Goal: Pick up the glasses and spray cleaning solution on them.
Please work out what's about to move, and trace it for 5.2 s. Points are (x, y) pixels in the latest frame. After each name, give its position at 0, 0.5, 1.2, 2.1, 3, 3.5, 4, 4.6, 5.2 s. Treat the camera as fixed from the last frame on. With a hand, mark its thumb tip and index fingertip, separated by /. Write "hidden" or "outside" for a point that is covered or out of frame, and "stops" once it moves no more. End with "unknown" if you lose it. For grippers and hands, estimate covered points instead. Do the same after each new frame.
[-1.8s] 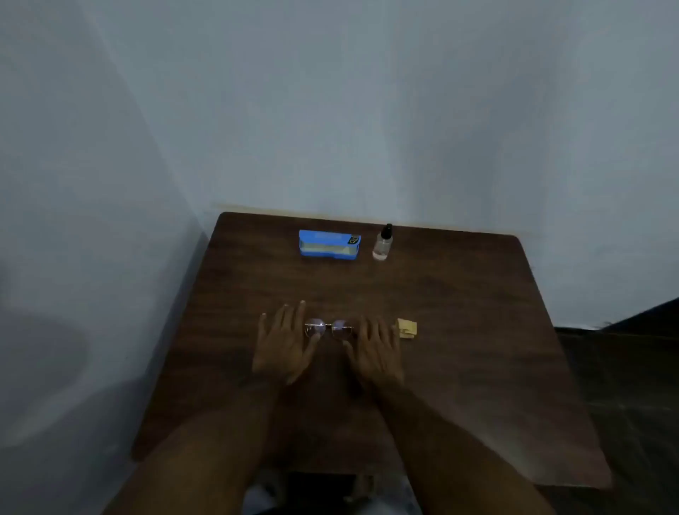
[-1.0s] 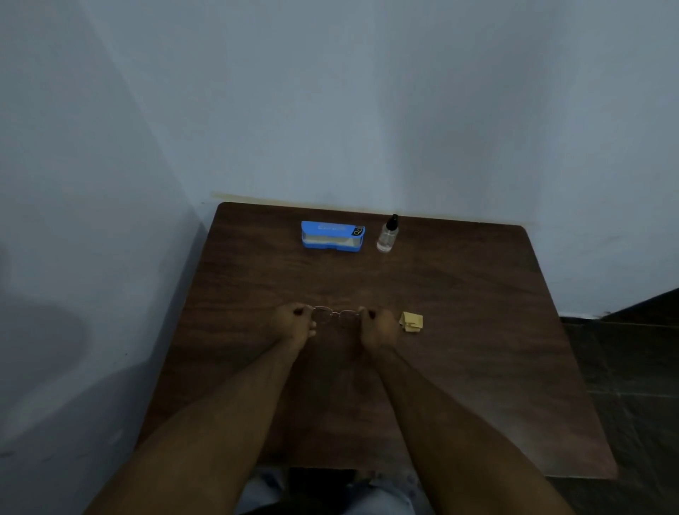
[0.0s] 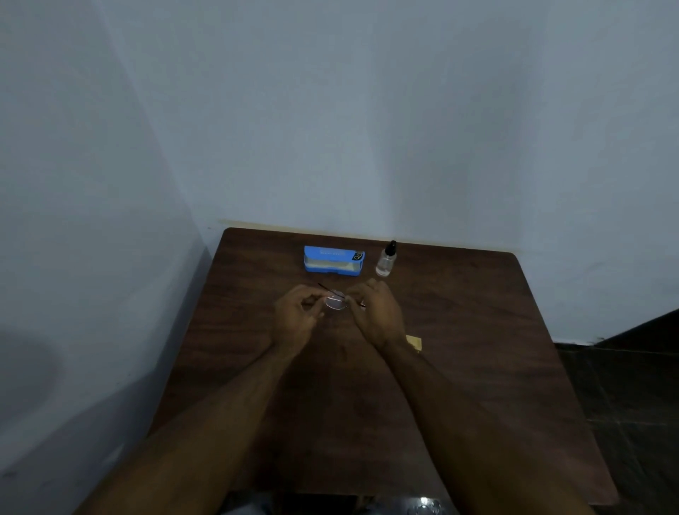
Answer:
thin metal-framed glasses: (342, 302) (336, 294) (342, 290) (351, 302) (365, 297) (374, 282) (366, 267) (341, 238) (342, 224)
clear spray bottle with black cap: (386, 260) (386, 260) (386, 260) (386, 260) (386, 260) (386, 260) (387, 259) (400, 234) (354, 243)
left hand: (324, 301)/(322, 296) (311, 297)/(310, 289) (321, 292)/(322, 287) (323, 281)/(325, 278) (335, 286)/(339, 281) (345, 275)/(348, 271) (335, 265)/(338, 260) (310, 241)/(313, 235) (306, 222)/(310, 217)
right hand: (348, 297)/(347, 294) (377, 276)/(372, 280) (384, 275)/(380, 278) (394, 271)/(394, 271) (388, 301)/(393, 309) (402, 284)/(402, 283) (383, 261)/(395, 250) (389, 231)/(402, 226) (340, 251)/(354, 200)

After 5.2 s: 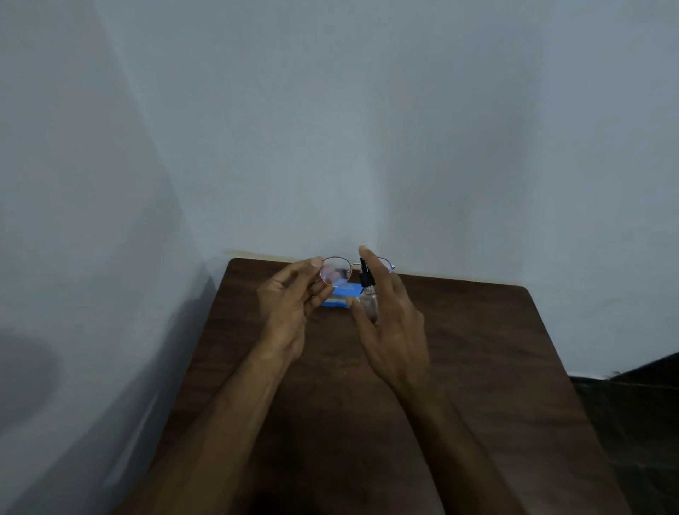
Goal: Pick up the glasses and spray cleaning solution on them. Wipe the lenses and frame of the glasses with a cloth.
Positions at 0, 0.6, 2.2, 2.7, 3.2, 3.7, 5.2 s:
thin metal-framed glasses: (354, 269) (350, 269) (358, 279) (357, 294) (366, 313) (376, 315) (389, 320)
clear spray bottle with black cap: (368, 293) (365, 288) (411, 321) (412, 377) (413, 418) (403, 433) (403, 433)
small yellow cloth: (420, 386) (420, 386) (420, 386) (420, 386) (420, 386) (420, 386) (459, 338)
left hand: (317, 266)/(321, 261) (314, 264)/(317, 260) (320, 273)/(321, 269) (320, 288)/(322, 283) (331, 309)/(335, 304) (342, 310)/(345, 306) (355, 312)/(358, 308)
right hand: (353, 299)/(369, 247) (361, 295)/(367, 253) (397, 317)/(410, 280) unknown

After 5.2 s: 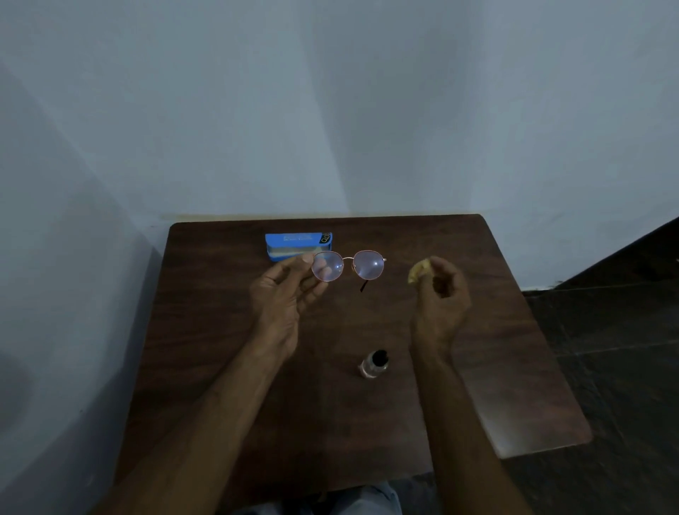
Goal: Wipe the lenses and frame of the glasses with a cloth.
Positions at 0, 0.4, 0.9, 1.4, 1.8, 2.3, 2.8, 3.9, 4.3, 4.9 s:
thin metal-framed glasses: (348, 263) (377, 240) (329, 230) (356, 206) (362, 196) (332, 205) (360, 182) (320, 176) (321, 178) (274, 166)
small yellow cloth: (420, 271) (401, 261) (368, 245) (321, 222) (329, 209) (340, 185) (319, 197) (318, 169) (326, 159) (327, 183)
left hand: (310, 260)/(314, 255) (314, 245)/(321, 241) (310, 229)/(315, 228) (307, 211)/(312, 210) (305, 200)/(312, 197) (311, 204)/(319, 203) (299, 201)/(312, 195) (272, 181)/(285, 174) (268, 180)/(279, 176) (205, 154)/(216, 148)
right hand: (419, 275)/(427, 263) (332, 256)/(329, 244) (343, 243)/(339, 232) (341, 231)/(338, 222) (348, 226)/(344, 212) (351, 196)/(351, 194) (330, 206)/(335, 200) (344, 170)/(343, 172) (347, 168)/(343, 169) (340, 174)/(339, 158)

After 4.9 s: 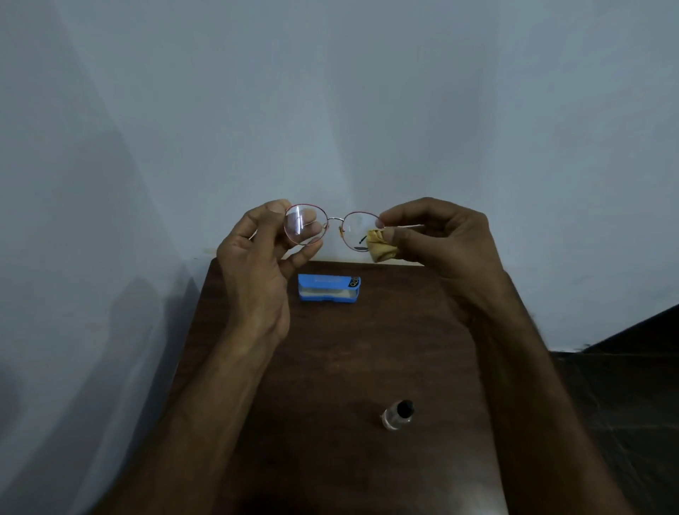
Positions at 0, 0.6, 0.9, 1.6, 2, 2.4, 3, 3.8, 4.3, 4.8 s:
thin metal-framed glasses: (335, 225) (338, 228) (337, 232) (339, 230) (350, 221) (359, 214) (361, 226) (347, 209) (342, 216) (347, 216)
small yellow cloth: (382, 244) (385, 243) (392, 214) (382, 214) (390, 202) (381, 213) (386, 215) (376, 215) (365, 206) (380, 192)
left hand: (279, 212)/(290, 209) (336, 224)/(319, 212) (334, 229)/(315, 222) (344, 227)/(320, 222) (354, 219)/(328, 214) (363, 213)/(334, 207) (376, 223)/(345, 213) (352, 202)/(319, 199) (347, 211)/(323, 204) (349, 213)/(330, 209)
right hand: (390, 236)/(390, 222) (391, 234)/(394, 222) (409, 208)/(408, 202) (394, 227)/(393, 222) (402, 220)/(402, 211) (403, 240)/(393, 225) (400, 226)/(404, 217) (391, 232)/(389, 220) (378, 223)/(375, 219) (393, 204)/(395, 197)

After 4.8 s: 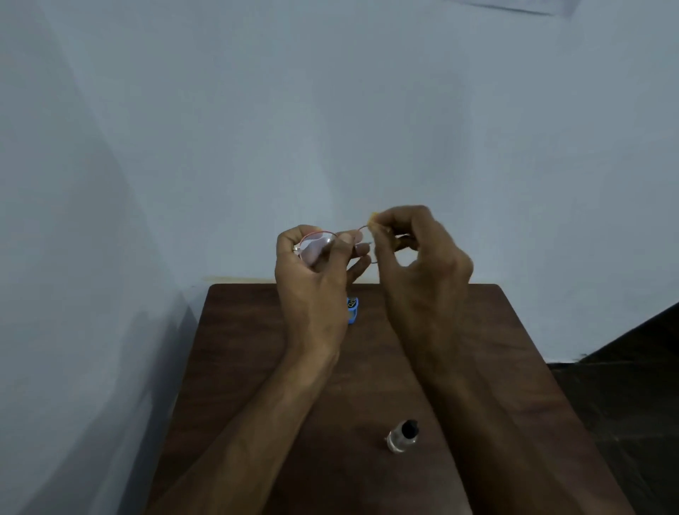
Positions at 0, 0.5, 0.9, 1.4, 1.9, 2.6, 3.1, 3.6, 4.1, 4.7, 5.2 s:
thin metal-framed glasses: (345, 243) (341, 242) (349, 244) (343, 244) (348, 243) (354, 253) (348, 253) (342, 254) (346, 259) (335, 265) (339, 259)
small yellow cloth: (375, 220) (383, 233) (380, 219) (369, 226) (383, 233) (378, 252) (383, 247) (357, 252) (324, 265) (339, 255) (341, 261)
left hand: (347, 240)/(328, 237) (344, 236)/(322, 234) (352, 239)/(331, 233) (346, 237)/(322, 231) (351, 237)/(327, 232) (366, 249)/(337, 236) (340, 247)/(325, 246) (306, 240)/(343, 246) (316, 259)/(332, 252) (314, 260)/(345, 250) (316, 262)/(346, 250)
right hand: (387, 230)/(389, 224) (391, 242)/(393, 236) (393, 227)/(393, 222) (377, 245)/(376, 237) (387, 237)/(398, 226) (379, 255)/(382, 239) (381, 253)/(396, 231) (366, 267)/(368, 246) (336, 278)/(334, 274) (345, 270)/(339, 258) (346, 274)/(338, 266)

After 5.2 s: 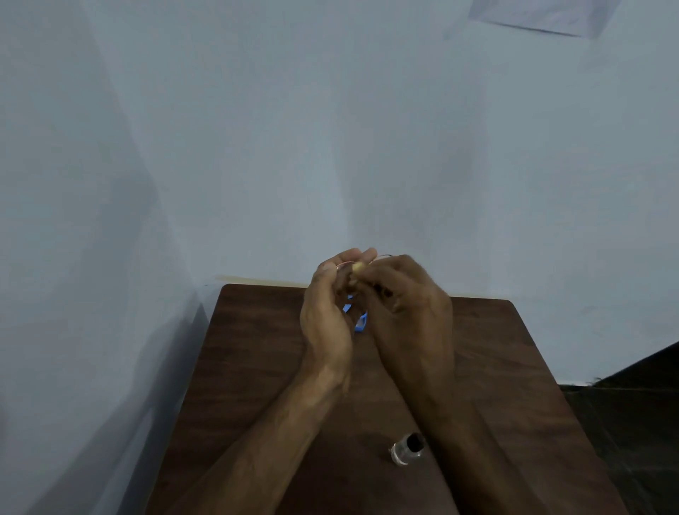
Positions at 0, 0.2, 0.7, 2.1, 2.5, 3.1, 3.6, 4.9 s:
thin metal-framed glasses: (355, 267) (364, 257) (370, 272) (383, 276) (382, 274) (374, 280) (377, 277) (365, 272)
small yellow cloth: (359, 269) (338, 271) (379, 256) (414, 260) (393, 265) (361, 280) (374, 273) (346, 301)
left hand: (333, 268)/(363, 257) (329, 262)/(355, 249) (335, 266)/(362, 253) (346, 274)/(371, 259) (346, 272)/(369, 257) (350, 273)/(381, 264) (347, 277)/(372, 265) (324, 266)/(367, 261)
right hand: (362, 282)/(355, 273) (342, 287)/(336, 275) (389, 268)/(384, 263) (417, 264)/(441, 237) (398, 275)/(424, 236) (356, 291)/(383, 241) (372, 281)/(408, 231) (343, 301)/(379, 248)

